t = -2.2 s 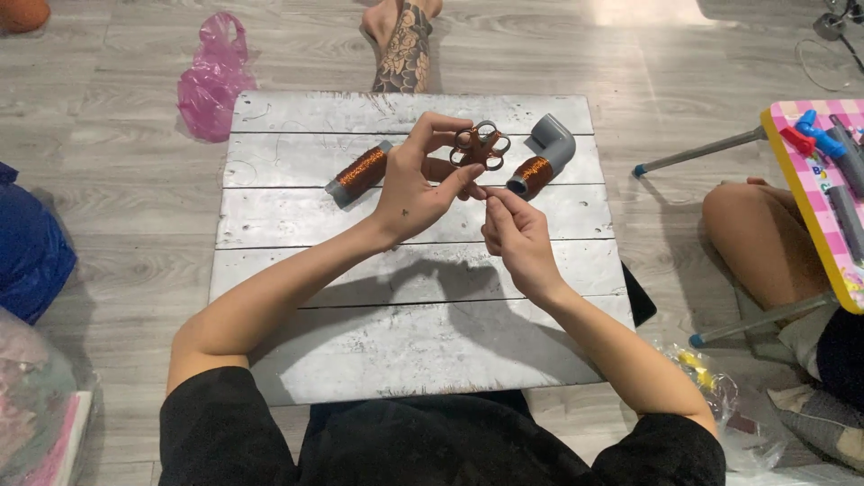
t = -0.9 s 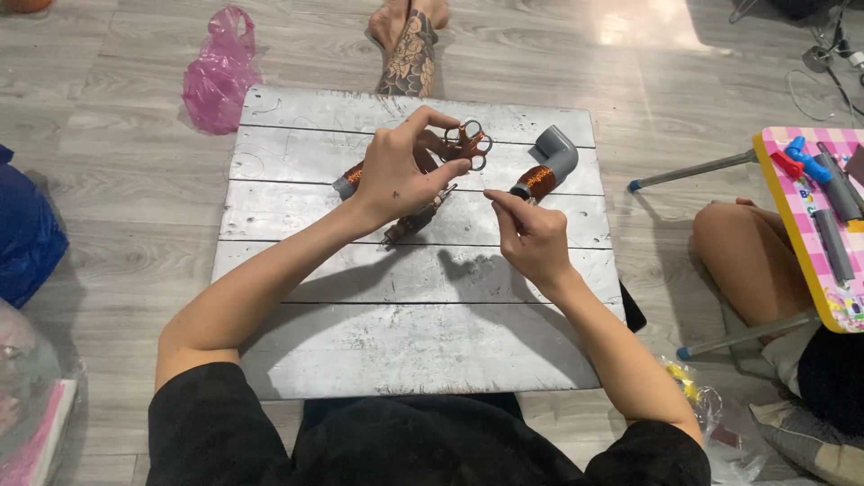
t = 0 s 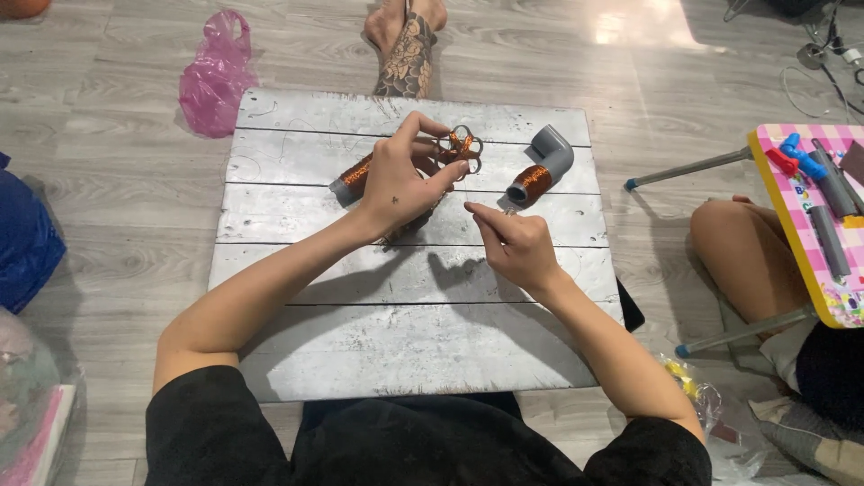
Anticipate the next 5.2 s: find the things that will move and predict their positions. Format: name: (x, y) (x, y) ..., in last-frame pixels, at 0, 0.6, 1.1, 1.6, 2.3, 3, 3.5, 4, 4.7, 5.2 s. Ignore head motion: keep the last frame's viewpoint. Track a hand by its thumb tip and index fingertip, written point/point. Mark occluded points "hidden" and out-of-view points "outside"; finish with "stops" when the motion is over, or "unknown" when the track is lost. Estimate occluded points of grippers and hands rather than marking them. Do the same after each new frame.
copper-wound metal ring cluster: (459, 150) (456, 153) (462, 172) (474, 214) (466, 160) (486, 204) (467, 167) (479, 213) (469, 152) (469, 170)
left hand: (462, 165)/(448, 131) (461, 168)/(446, 137) (459, 192)/(460, 157) (456, 218)/(478, 197) (462, 180)/(456, 144) (472, 208)/(498, 177) (458, 182)/(466, 147) (460, 210)/(497, 189) (468, 166)/(464, 126) (462, 176)/(482, 146)
right hand: (482, 212)/(467, 203) (478, 213)/(463, 206) (490, 205)/(477, 199) (507, 191)/(492, 186) (480, 206)/(472, 206) (504, 189)/(494, 194) (490, 203)/(477, 203) (513, 186)/(498, 188) (477, 214)/(459, 199) (492, 201)/(477, 197)

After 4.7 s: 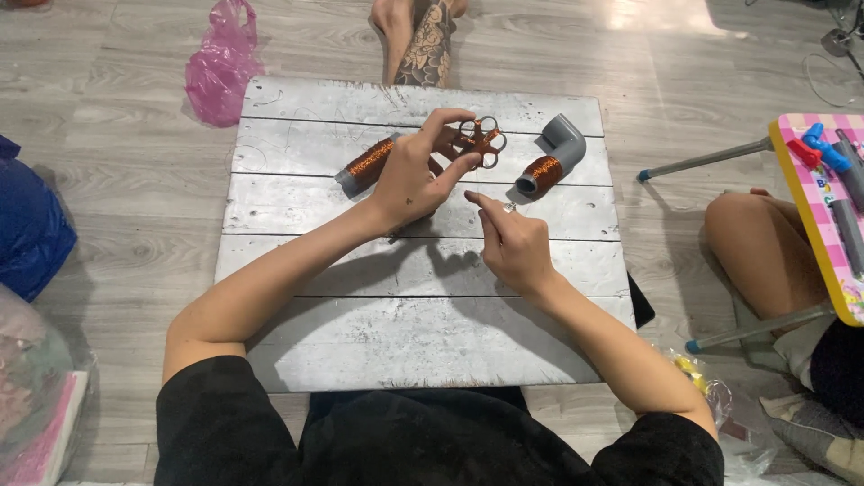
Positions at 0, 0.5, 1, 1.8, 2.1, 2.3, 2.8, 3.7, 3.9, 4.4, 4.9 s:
copper-wound metal ring cluster: (479, 143) (479, 162) (493, 223) (492, 176) (487, 176) (485, 175) (474, 161) (465, 155) (469, 144) (465, 144) (458, 273)
gray PVC elbow pipe with copper coil: (555, 161) (555, 161) (555, 161) (555, 161) (555, 161) (555, 161) (555, 161) (546, 177) (557, 182) (553, 190) (542, 188)
left hand: (479, 157)/(475, 117) (472, 168)/(493, 137) (480, 219)/(517, 198) (491, 184)/(499, 160) (490, 184)/(498, 159) (490, 183)/(495, 153) (481, 173)/(483, 146) (472, 169)/(480, 141) (474, 162)/(480, 129) (476, 159)/(477, 126) (458, 287)/(471, 263)
right hand: (487, 207)/(469, 192) (502, 194)/(487, 189) (532, 173)/(512, 166) (503, 187)/(500, 186) (499, 188)/(497, 193) (497, 191)/(495, 201) (499, 194)/(494, 196) (489, 200)/(492, 201) (488, 196)/(481, 196) (484, 207)/(478, 185) (489, 211)/(474, 211)

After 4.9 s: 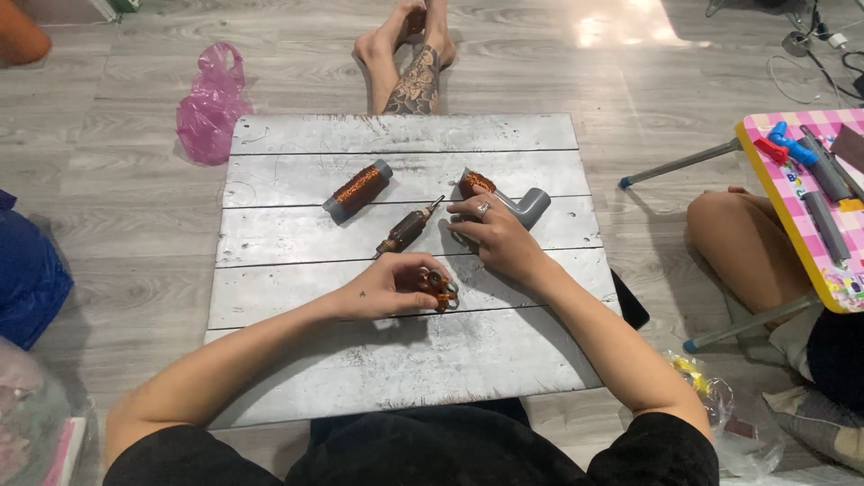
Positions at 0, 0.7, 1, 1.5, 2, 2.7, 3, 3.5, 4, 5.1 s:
copper-wound metal ring cluster: (437, 288) (426, 283) (427, 282) stops
left hand: (438, 301)/(449, 277) (425, 296)/(439, 280) stops
right hand: (464, 226)/(450, 227) (500, 283)/(475, 285) (500, 317)/(479, 323) (501, 211)/(510, 145) (504, 200)/(535, 138) (498, 204)/(521, 142) (497, 203)/(519, 143) (518, 282)/(513, 291) (503, 203)/(529, 143) (448, 286)/(412, 280)

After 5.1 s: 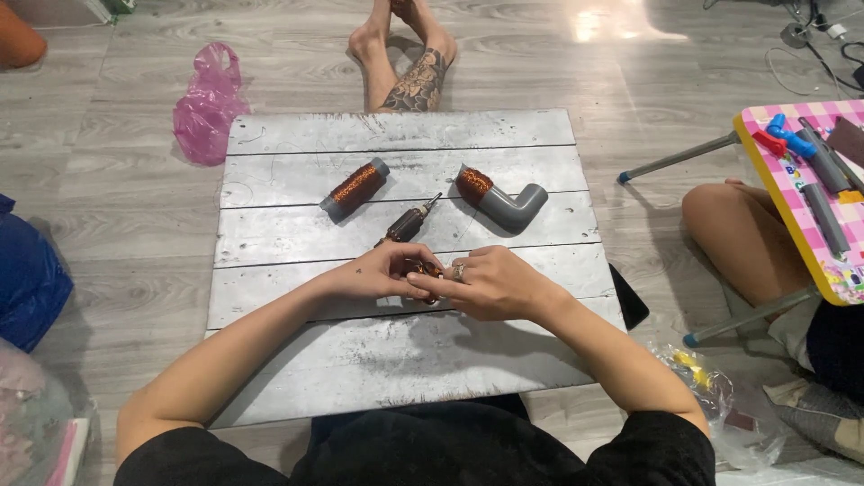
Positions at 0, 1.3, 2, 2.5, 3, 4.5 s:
right hand: (450, 285)/(413, 280) (493, 214)/(528, 139) (487, 216)/(520, 143) (492, 211)/(526, 146) (460, 272)/(425, 263) (585, 160)/(570, 151)

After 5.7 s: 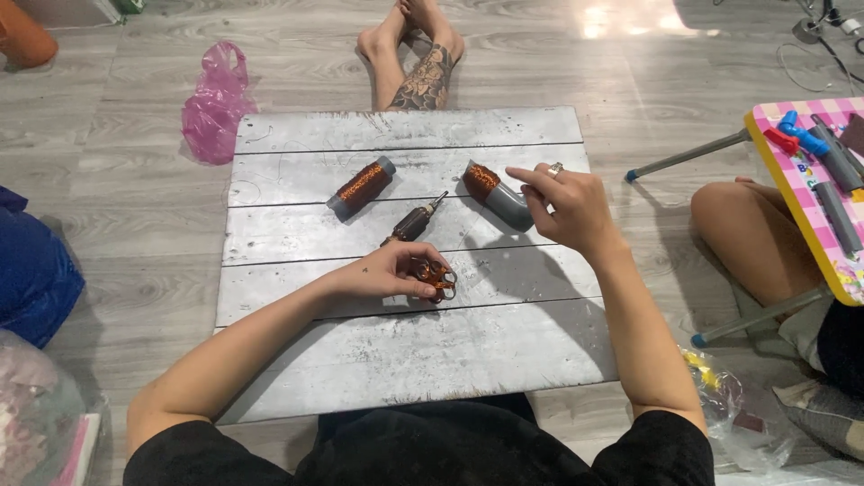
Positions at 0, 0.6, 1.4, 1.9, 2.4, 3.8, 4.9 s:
copper-wound metal ring cluster: (433, 279) (433, 271) (412, 228) (407, 221) (371, 189) (60, 94) (481, 150)
gray PVC elbow pipe with copper coil: (502, 200) (502, 200) (494, 201) (521, 188) (520, 195) (529, 192) (533, 188)
left hand: (430, 293)/(443, 274) (437, 282)/(446, 259) (417, 243)/(418, 212) (413, 228)/(408, 202) (379, 195)/(373, 175) (51, 108)/(46, 94) (486, 175)/(489, 134)
right hand: (528, 185)/(506, 168) (459, 260)/(448, 256) (487, 223)/(472, 181) (494, 211)/(494, 168) (501, 220)/(496, 176) (525, 215)/(501, 180) (502, 226)/(471, 189)

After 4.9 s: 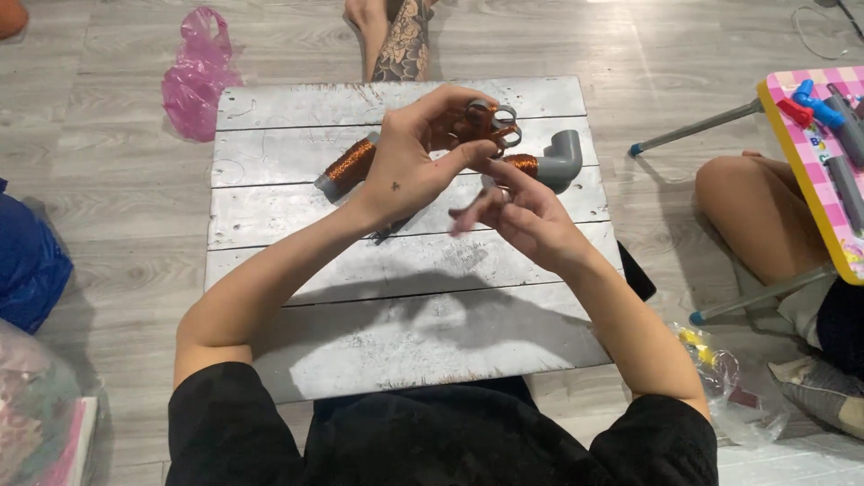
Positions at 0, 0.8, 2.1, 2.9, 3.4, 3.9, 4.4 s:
copper-wound metal ring cluster: (486, 126) (474, 151) (470, 152) (464, 186) (482, 189) (484, 148) (465, 159)
left hand: (490, 153)/(494, 108) (482, 165)/(490, 126) (477, 170)/(471, 139) (464, 196)/(476, 170) (471, 196)/(489, 174) (482, 161)/(478, 134) (459, 169)/(472, 150)
right hand: (507, 208)/(475, 169) (497, 193)/(485, 195) (478, 193)/(473, 201) (501, 174)/(495, 180) (512, 166)/(499, 168) (484, 184)/(487, 206) (504, 176)/(493, 176)

